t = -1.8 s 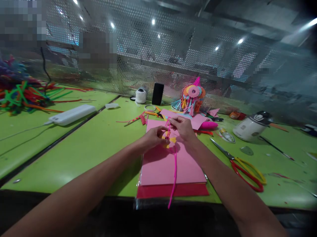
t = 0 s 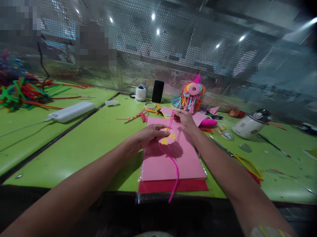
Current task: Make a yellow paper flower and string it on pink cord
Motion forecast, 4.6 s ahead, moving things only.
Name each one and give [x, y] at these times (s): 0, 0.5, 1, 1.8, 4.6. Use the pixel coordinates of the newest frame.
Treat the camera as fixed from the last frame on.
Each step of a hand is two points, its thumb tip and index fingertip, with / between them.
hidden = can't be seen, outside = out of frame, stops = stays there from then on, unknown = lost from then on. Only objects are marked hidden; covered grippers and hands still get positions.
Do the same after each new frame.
yellow and pink paper flower: [167, 137] [166, 132] [164, 129] [163, 127] [164, 126]
pink cord: [173, 159] [168, 158] [168, 158] [172, 160] [191, 158]
left hand: [171, 135]/[172, 130] [169, 131]/[170, 126] [166, 126]/[166, 123] [168, 131]/[165, 122] [171, 132]/[167, 120]
right hand: [172, 111]/[175, 113] [168, 117]/[168, 121] [176, 133]/[176, 134] [168, 140]/[169, 150] unknown

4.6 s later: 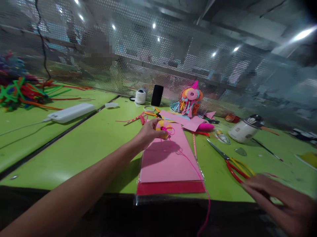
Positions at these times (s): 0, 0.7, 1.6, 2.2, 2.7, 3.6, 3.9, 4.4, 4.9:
yellow and pink paper flower: [163, 128] [166, 134] [168, 140] [168, 141] [164, 138] [165, 138] [165, 138] [166, 138] [164, 144]
pink cord: [189, 160] [182, 158] [183, 165] [182, 164] [179, 161] [178, 164] [177, 163] [178, 164] [178, 166]
left hand: [170, 134]/[167, 123] [172, 139]/[171, 127] [174, 144]/[175, 132] [174, 143]/[175, 133] [171, 135]/[169, 132] [170, 136]/[169, 133] [170, 136]/[169, 133] [170, 136]/[171, 132] [168, 141]/[171, 137]

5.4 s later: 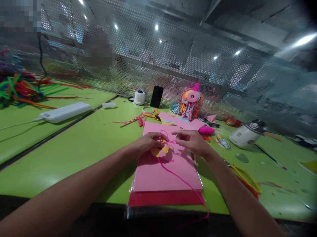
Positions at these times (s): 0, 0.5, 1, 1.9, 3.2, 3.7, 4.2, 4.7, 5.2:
yellow and pink paper flower: [160, 149] [161, 148] [161, 147] [161, 149] [162, 136] [160, 137] [156, 139] [156, 138] [157, 143]
pink cord: [173, 173] [173, 174] [171, 174] [170, 174] [175, 167] [172, 167] [168, 169] [166, 172] [166, 172]
left hand: [167, 146]/[168, 141] [166, 146]/[169, 141] [165, 146]/[169, 141] [168, 147]/[170, 143] [165, 135]/[165, 127] [160, 130]/[165, 128] [162, 123]/[163, 132] [164, 127]/[164, 130] [164, 135]/[164, 137]
right hand: [177, 141]/[171, 134] [179, 134]/[177, 135] [180, 135]/[175, 134] [177, 124]/[175, 129] [169, 110]/[168, 114] [160, 114]/[159, 117] [157, 119]/[162, 121] [159, 122]/[161, 123] [161, 119]/[161, 119]

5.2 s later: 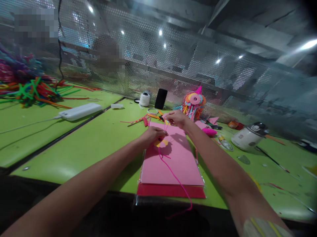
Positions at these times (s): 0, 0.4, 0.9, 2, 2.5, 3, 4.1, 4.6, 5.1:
yellow and pink paper flower: [161, 142] [162, 142] [157, 128] [161, 133] [163, 138] [165, 141] [160, 128] [158, 129] [155, 127]
pink cord: [169, 168] [169, 168] [166, 166] [165, 155] [167, 161] [169, 162] [169, 153] [172, 157] [178, 158]
left hand: [168, 134]/[168, 136] [169, 133]/[168, 135] [157, 121]/[158, 121] [159, 124]/[160, 124] [164, 127]/[166, 128] [167, 134]/[168, 129] [158, 131]/[163, 119] [158, 127]/[160, 120] [155, 127]/[157, 120]
right hand: [166, 119]/[166, 119] [167, 118]/[167, 117] [163, 133]/[160, 138] [159, 150]/[158, 159] [163, 153]/[163, 162] [166, 152]/[165, 161] [165, 158]/[165, 168] [163, 161]/[166, 172] [180, 161]/[176, 169]

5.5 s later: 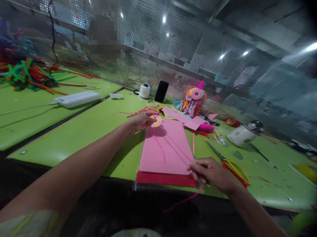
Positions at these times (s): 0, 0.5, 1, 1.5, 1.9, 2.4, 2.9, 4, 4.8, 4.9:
yellow and pink paper flower: [156, 121] [165, 127] [165, 130] [165, 132] [165, 133] [166, 134] [168, 134] [163, 127] [161, 125] [161, 124]
pink cord: [183, 158] [180, 160] [176, 157] [173, 154] [175, 156] [176, 156] [175, 158] [171, 155] stops
left hand: [156, 121]/[158, 114] [163, 123]/[168, 117] [162, 130]/[169, 120] [165, 128]/[166, 125] [165, 130]/[169, 123] [168, 126]/[168, 124] [170, 131]/[169, 126] [165, 124]/[164, 120] [164, 124]/[162, 122] [163, 123]/[160, 121]
right hand: [191, 165]/[189, 175] [201, 165]/[198, 166] [165, 117]/[166, 120] [163, 115]/[164, 118] [166, 118]/[162, 117] [167, 114]/[169, 115] [168, 111]/[169, 111] [160, 135]/[165, 141] [166, 142]/[174, 151] [167, 143]/[175, 151]

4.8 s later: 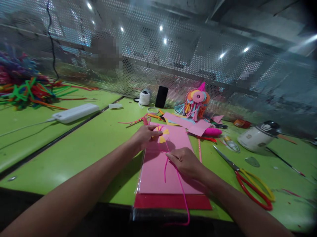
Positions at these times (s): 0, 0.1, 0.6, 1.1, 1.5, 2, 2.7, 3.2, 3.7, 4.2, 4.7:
yellow and pink paper flower: [162, 134] [162, 134] [160, 133] [169, 139] [170, 143] [170, 140] [169, 141] [169, 146] [166, 131] [160, 129] [167, 142]
pink cord: [177, 169] [177, 168] [177, 165] [176, 170] [174, 173] [174, 171] [173, 171] [171, 175] [172, 167] [180, 158] [183, 166]
left hand: [165, 133]/[162, 131] [164, 133]/[161, 131] [163, 131]/[161, 127] [174, 140]/[173, 133] [174, 142]/[172, 137] [174, 140]/[172, 137] [172, 141]/[169, 139] [174, 146]/[168, 144] [164, 128]/[163, 125] [160, 123]/[161, 120] [170, 133]/[171, 133]
right hand: [168, 154]/[178, 164] [169, 155]/[179, 165] [172, 162]/[186, 171] [178, 131]/[178, 137] [174, 129]/[173, 132] [168, 130]/[169, 130] [169, 127]/[171, 131] [173, 126]/[170, 129] [175, 123]/[172, 130] [179, 164]/[173, 168] [178, 130]/[174, 132]

